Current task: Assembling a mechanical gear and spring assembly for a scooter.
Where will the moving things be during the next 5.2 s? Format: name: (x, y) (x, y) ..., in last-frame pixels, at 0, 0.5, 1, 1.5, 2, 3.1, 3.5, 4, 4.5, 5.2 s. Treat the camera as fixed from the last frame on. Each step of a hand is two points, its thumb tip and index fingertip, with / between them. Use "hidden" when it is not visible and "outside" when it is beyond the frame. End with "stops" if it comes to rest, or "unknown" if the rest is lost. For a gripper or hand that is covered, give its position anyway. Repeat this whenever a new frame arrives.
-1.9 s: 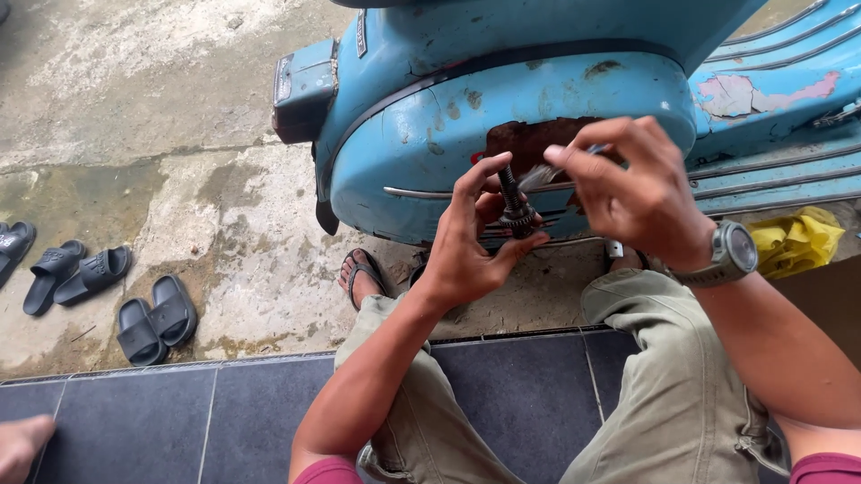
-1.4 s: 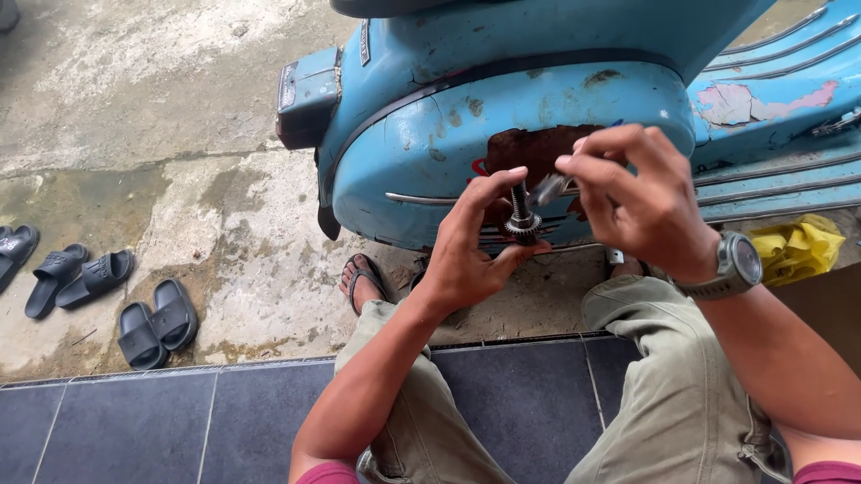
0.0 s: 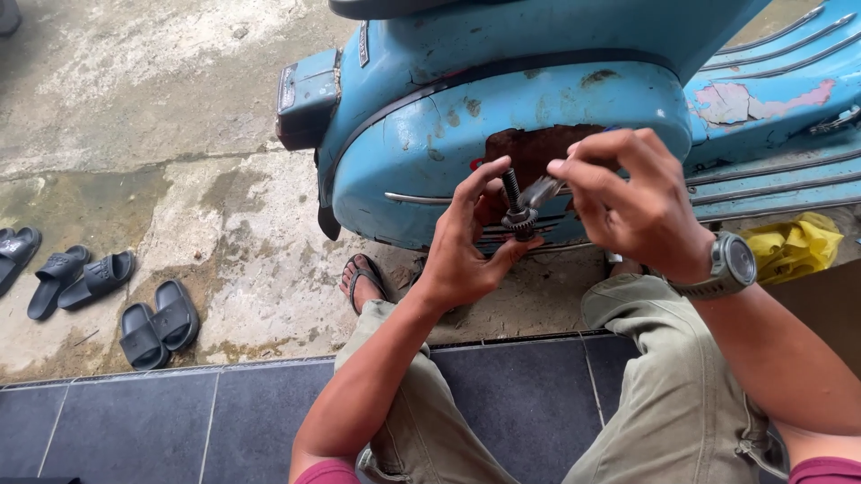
small brush with clear and blue handle: (558, 181) (557, 182) (558, 183) (548, 194) (547, 193) (547, 212) (546, 207) (556, 178) stops
left hand: (538, 241)/(504, 161) (539, 241)/(511, 164) (539, 238)/(509, 167) (546, 253)/(516, 181) (550, 256)/(512, 181) (546, 245)/(510, 171) (539, 248)/(513, 184) stops
right hand: (571, 175)/(554, 167) (577, 181)/(552, 171) (571, 185)/(553, 168) (563, 196)/(543, 177) (566, 196)/(548, 179) (553, 219)/(531, 196) (558, 215)/(545, 199) (559, 217)/(542, 208) (565, 207)/(550, 196) (559, 216)/(545, 205)

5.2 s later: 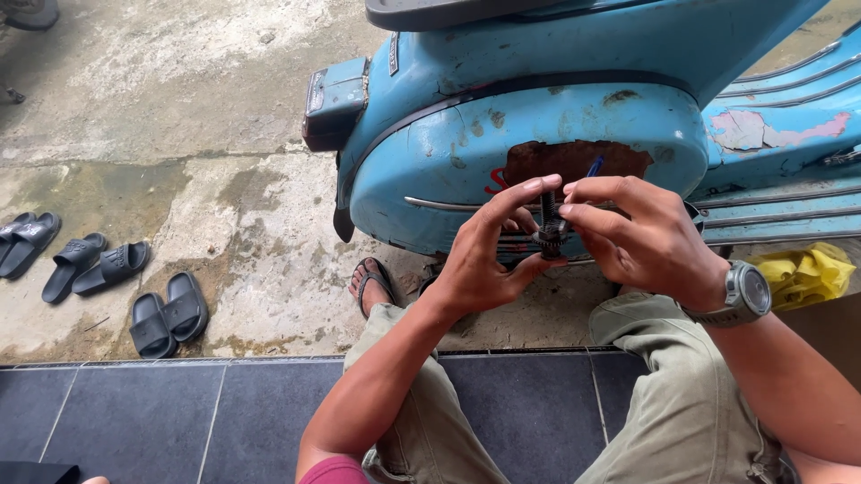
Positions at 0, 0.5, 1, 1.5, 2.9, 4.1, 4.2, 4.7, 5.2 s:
dark metal gear shaft: (550, 226) (551, 227) (555, 230) (550, 226) (552, 225) (527, 234) (529, 235) (573, 226) (586, 225)
small brush with clear and blue handle: (580, 191) (583, 190) (570, 218) (576, 200) (583, 192) (554, 210) (549, 224) (590, 223) (607, 223)
left hand: (560, 256)/(538, 188) (564, 258)/(540, 189) (565, 260)/(543, 189) (560, 255)/(539, 189) (561, 256)/(543, 190) (535, 263)/(513, 201) (539, 264)/(517, 203) (574, 257)/(562, 194) (592, 255)/(577, 188)
right hand: (579, 225)/(566, 214) (586, 213)/(572, 203) (583, 224)/(570, 204) (579, 222)/(564, 210) (581, 220)/(567, 212) (560, 233)/(544, 222) (563, 229)/(549, 215) (599, 233)/(591, 217) (612, 229)/(601, 214)

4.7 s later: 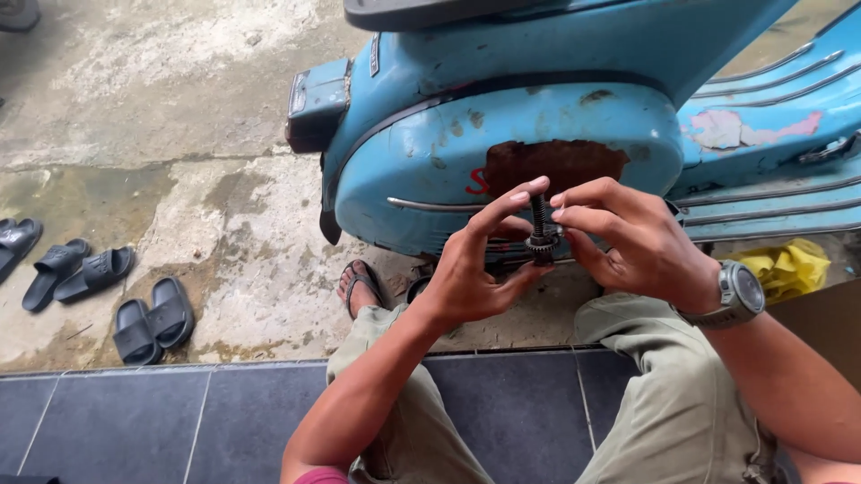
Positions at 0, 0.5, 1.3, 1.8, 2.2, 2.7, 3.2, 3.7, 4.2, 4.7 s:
dark metal gear shaft: (541, 230) (553, 229) (547, 234) (545, 236) (541, 235) (540, 237) (536, 239) (539, 242) (533, 254) (512, 259)
small brush with clear and blue handle: (558, 226) (575, 226) (576, 214) (567, 223) (565, 207) (565, 214) (568, 204) (555, 229) (538, 235) (521, 238)
left hand: (544, 260)/(528, 199) (561, 258)/(541, 193) (555, 265)/(547, 189) (543, 267)/(549, 195) (548, 263)/(539, 193) (544, 266)/(541, 198) (546, 268)/(534, 197) (542, 272)/(536, 200) (547, 279)/(531, 205) (524, 279)/(503, 206)
right hand: (567, 235)/(559, 220) (580, 231)/(568, 217) (582, 226)/(564, 218) (582, 222)/(565, 212) (569, 237)/(556, 218) (566, 237)/(555, 217) (569, 227)/(554, 214) (564, 240)/(554, 217) (555, 243)/(534, 223) (537, 245)/(515, 227)

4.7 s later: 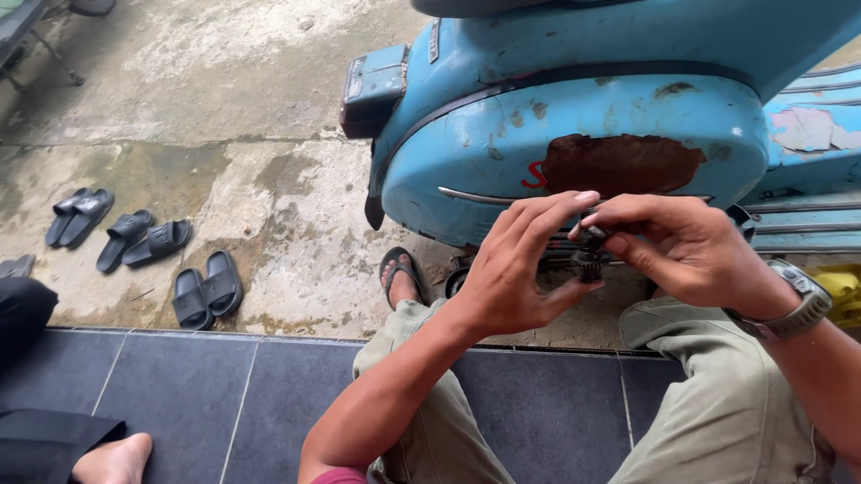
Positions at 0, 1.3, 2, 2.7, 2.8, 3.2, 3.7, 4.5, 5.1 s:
dark metal gear shaft: (591, 254) (599, 230) (603, 227) (601, 230) (601, 231) (593, 236) (594, 235) (602, 235) (608, 239)
small brush with clear and blue handle: (597, 234) (619, 219) (623, 213) (622, 216) (622, 214) (614, 217) (614, 219) (631, 206) (637, 205)
left hand: (599, 276)/(587, 199) (602, 262)/(594, 189) (608, 260)/(599, 190) (608, 260)/(603, 192) (608, 260)/(601, 193) (596, 263)/(592, 197) (598, 263)/(592, 196) (604, 260)/(600, 197) (605, 264)/(607, 200)
right hand: (615, 242)/(592, 221) (634, 225)/(613, 210) (639, 217)/(619, 200) (640, 223)/(620, 207) (641, 219)/(619, 203) (639, 217)/(611, 207) (640, 224)/(612, 208) (638, 230)/(618, 215) (640, 234)/(619, 223)

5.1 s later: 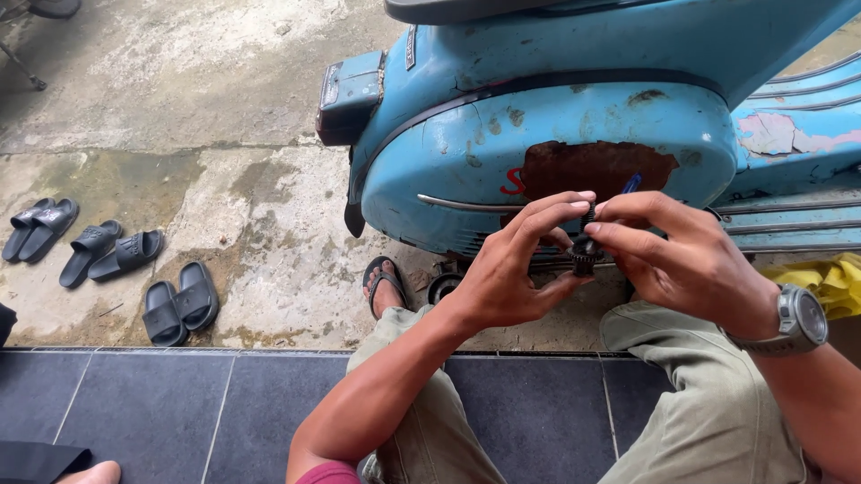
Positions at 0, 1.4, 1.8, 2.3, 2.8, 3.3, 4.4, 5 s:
small brush with clear and blue handle: (612, 214) (603, 231) (604, 222) (616, 216) (611, 220) (614, 211) (613, 204) (612, 198)
left hand: (582, 272)/(582, 210) (587, 273)/(579, 192) (593, 270)/(583, 187) (590, 268)/(594, 192) (600, 270)/(595, 202) (596, 263)/(589, 194) (596, 264)/(592, 190) (593, 260)/(584, 186)
right hand: (615, 242)/(594, 232) (616, 243)/(602, 222) (629, 222)/(603, 210) (622, 243)/(601, 227) (630, 237)/(620, 212) (622, 241)/(604, 226) (625, 223)/(601, 213) (626, 226)/(599, 218)

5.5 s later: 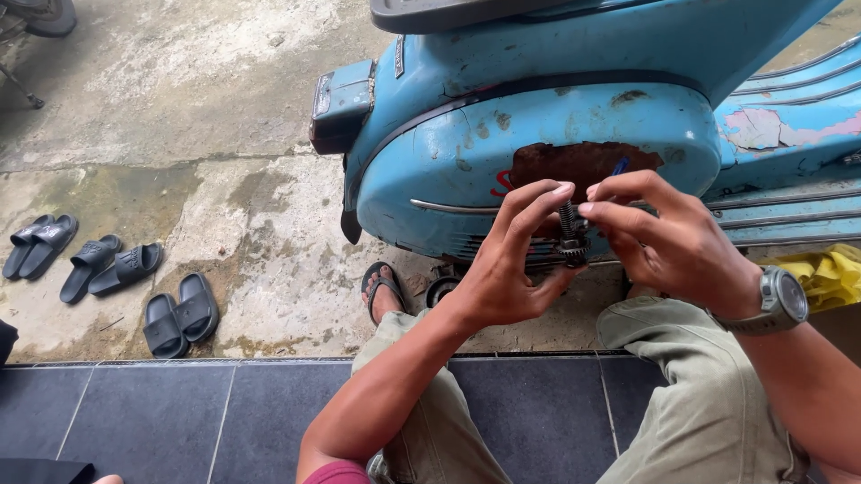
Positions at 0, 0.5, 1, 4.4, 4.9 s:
dark metal gear shaft: (572, 237) (574, 233) (584, 237) (611, 195) (598, 204)
small brush with clear and blue handle: (599, 198) (592, 232) (618, 252) (640, 228) (630, 232)
right hand: (610, 221)/(588, 211) (605, 242)/(591, 219) (591, 233)/(574, 212) (613, 200)/(595, 187) (601, 212)/(585, 199)

